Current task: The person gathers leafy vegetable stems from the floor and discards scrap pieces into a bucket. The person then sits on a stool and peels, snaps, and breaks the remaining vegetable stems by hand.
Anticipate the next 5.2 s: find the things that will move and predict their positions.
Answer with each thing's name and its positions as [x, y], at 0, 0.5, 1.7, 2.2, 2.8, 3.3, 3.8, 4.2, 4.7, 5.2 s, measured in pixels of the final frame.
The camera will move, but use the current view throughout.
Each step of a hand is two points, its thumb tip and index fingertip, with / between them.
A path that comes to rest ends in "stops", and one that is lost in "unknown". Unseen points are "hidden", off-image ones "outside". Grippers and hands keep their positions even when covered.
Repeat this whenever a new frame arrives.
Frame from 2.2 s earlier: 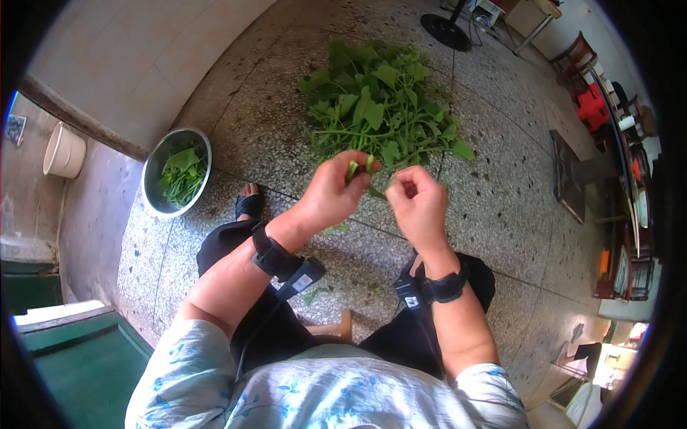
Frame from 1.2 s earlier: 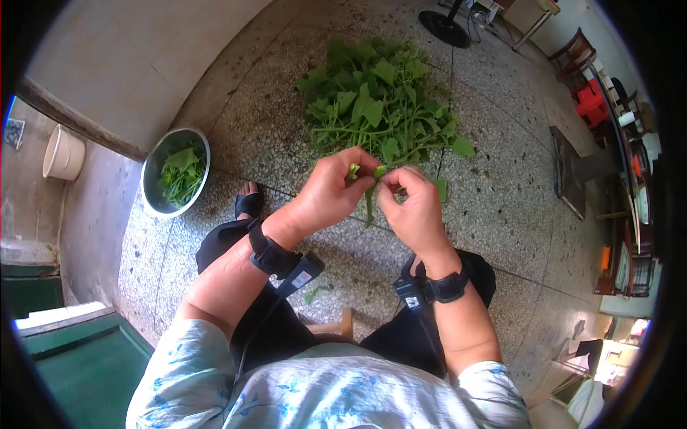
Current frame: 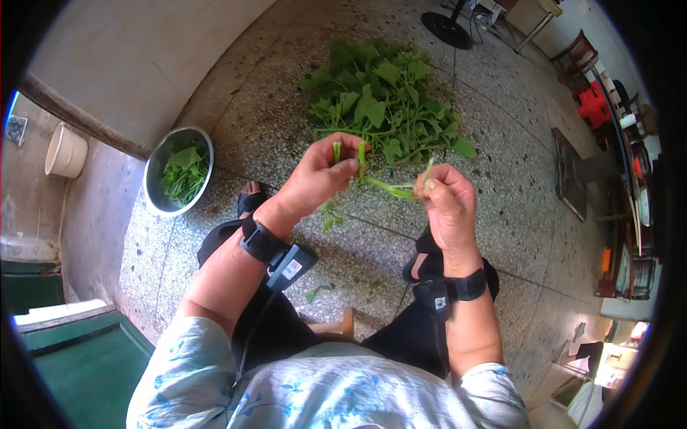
leafy green vegetable stem: [362, 174] [342, 161] [378, 182] [374, 189] [337, 198] [286, 199] [335, 200] [368, 184] [351, 185] [381, 172]
left hand: [361, 165]/[369, 149] [341, 150]/[343, 129] [371, 187]/[366, 183] [375, 196]/[370, 190] [343, 146]/[346, 150] [270, 139]/[272, 148] [342, 183]/[343, 184] [366, 190]/[365, 188] [364, 157]/[367, 161] [378, 182]/[376, 174]
right hand: [425, 182]/[425, 185] [425, 211]/[424, 208] [402, 182]/[397, 192] [386, 191]/[384, 198] [386, 187]/[385, 196] [387, 176]/[383, 178] [364, 179]/[363, 179] [389, 184]/[384, 173] [381, 198]/[383, 195] [390, 179]/[388, 181]

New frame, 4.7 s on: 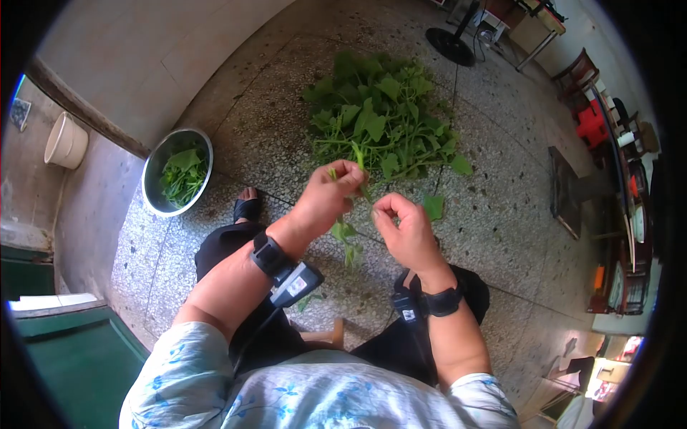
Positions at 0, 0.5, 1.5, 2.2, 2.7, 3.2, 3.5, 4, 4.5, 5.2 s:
leafy green vegetable stem: [348, 198] [377, 187] [392, 201] [317, 181] [339, 193] [364, 172] [369, 185] [382, 186] [382, 178] [370, 168]
left hand: [362, 172]/[364, 176] [374, 197]/[373, 189] [392, 208]/[388, 201] [305, 120]/[322, 109] [323, 133]/[336, 133] [355, 181]/[363, 176] [356, 190]/[366, 179] [374, 196]/[370, 189] [373, 175]/[372, 175] [349, 153]/[354, 158]
right hand: [376, 213]/[378, 210] [386, 195]/[384, 197] [401, 204]/[401, 210] [361, 234]/[363, 222] [341, 223]/[340, 216] [388, 180]/[383, 173] [395, 184]/[388, 180] [394, 187]/[385, 185] [394, 181]/[386, 179] [388, 177]/[383, 175]

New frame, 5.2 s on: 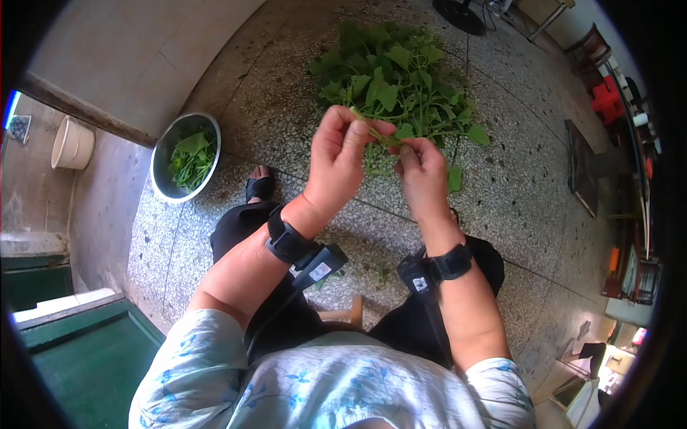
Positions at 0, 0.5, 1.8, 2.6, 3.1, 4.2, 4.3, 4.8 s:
leafy green vegetable stem: [384, 137] [382, 153] [357, 164] [375, 163] [407, 177] [404, 184] [404, 185] [404, 191]
left hand: [361, 121]/[366, 127] [288, 95]/[299, 100] [318, 98]/[327, 102] [379, 140]/[385, 140] [373, 149]/[374, 143] [385, 162]/[377, 163] [386, 162]/[380, 165] [382, 164]/[374, 160]
right hand: [404, 147]/[399, 144] [444, 146]/[437, 145] [390, 204]/[389, 182] [377, 165]/[372, 162] [412, 145]/[402, 145] [395, 159]/[394, 163] stops

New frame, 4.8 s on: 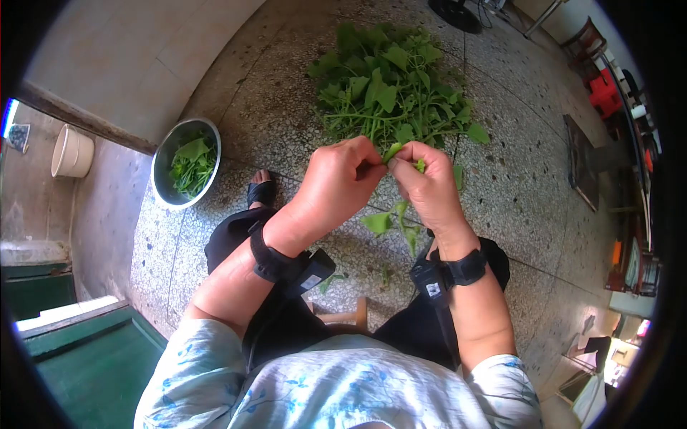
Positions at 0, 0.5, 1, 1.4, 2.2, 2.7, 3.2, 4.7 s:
leafy green vegetable stem: [404, 195] [402, 197] [415, 201] [408, 197] [412, 207] [403, 194] [405, 196] [378, 195]
left hand: [380, 168]/[371, 165] [374, 150]/[375, 154] [376, 145]/[377, 146] [389, 165]/[386, 164] [335, 117]/[344, 123] [372, 154]/[374, 153] [381, 169]/[377, 164] [286, 149]/[281, 135]
right hand: [392, 163]/[392, 170] [403, 163]/[402, 165] [406, 160]/[400, 161] [398, 163]/[399, 169] [432, 166]/[432, 170] [393, 162]/[390, 162] [393, 162]/[392, 166] [399, 138]/[375, 146]

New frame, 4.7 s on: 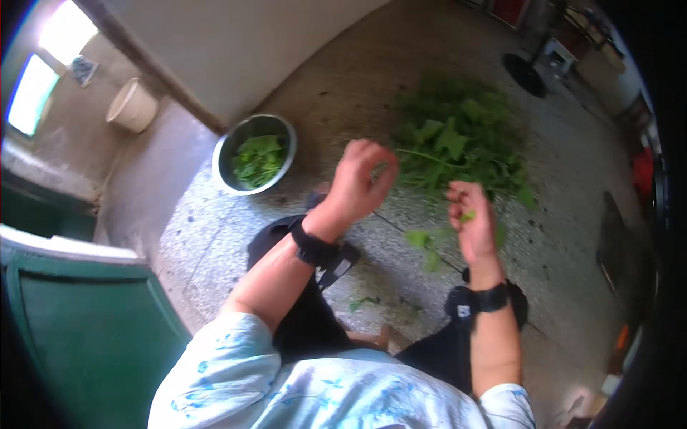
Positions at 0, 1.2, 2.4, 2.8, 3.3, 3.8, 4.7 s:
leafy green vegetable stem: [449, 228] [423, 177] [452, 208] [452, 204] [448, 195] [429, 195] [379, 144]
left hand: [384, 169]/[385, 157] [442, 202]/[464, 197] [456, 190]/[452, 193] [449, 186]/[445, 185] [427, 161]/[424, 164] [405, 137]/[405, 142] [375, 115]/[377, 113]
right hand: [477, 185]/[455, 187] [482, 207]/[476, 206] [460, 208]/[456, 209] [460, 208]/[455, 210] [472, 205]/[469, 203] [468, 229]/[467, 231] [428, 265]/[425, 258]

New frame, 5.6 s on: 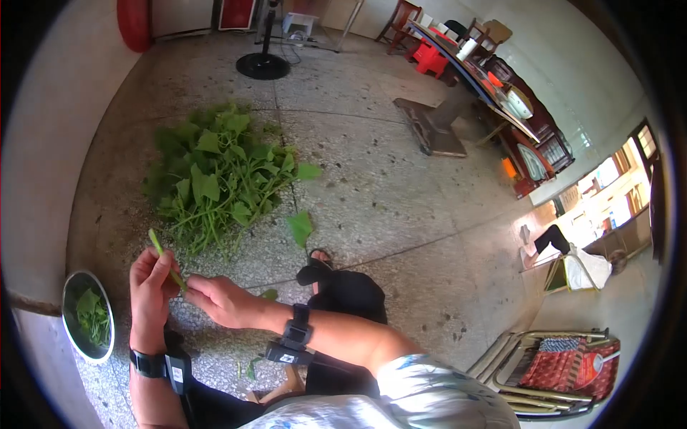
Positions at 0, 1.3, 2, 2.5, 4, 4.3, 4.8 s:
leafy green vegetable stem: [177, 279] [192, 261] [207, 278] [204, 276] [216, 266] [218, 274] [216, 268]
left hand: [167, 255]/[170, 259] [194, 265]/[198, 257] [183, 261]/[185, 255] [184, 271]/[183, 265] [209, 268]/[202, 265] [196, 265]/[192, 263] [195, 266]/[194, 264]
right hand: [188, 295]/[193, 293] [209, 261]/[205, 271] [199, 272]/[202, 271] [202, 266]/[195, 267] [213, 256]/[217, 260] [207, 248]/[211, 252] [201, 264]/[203, 265]

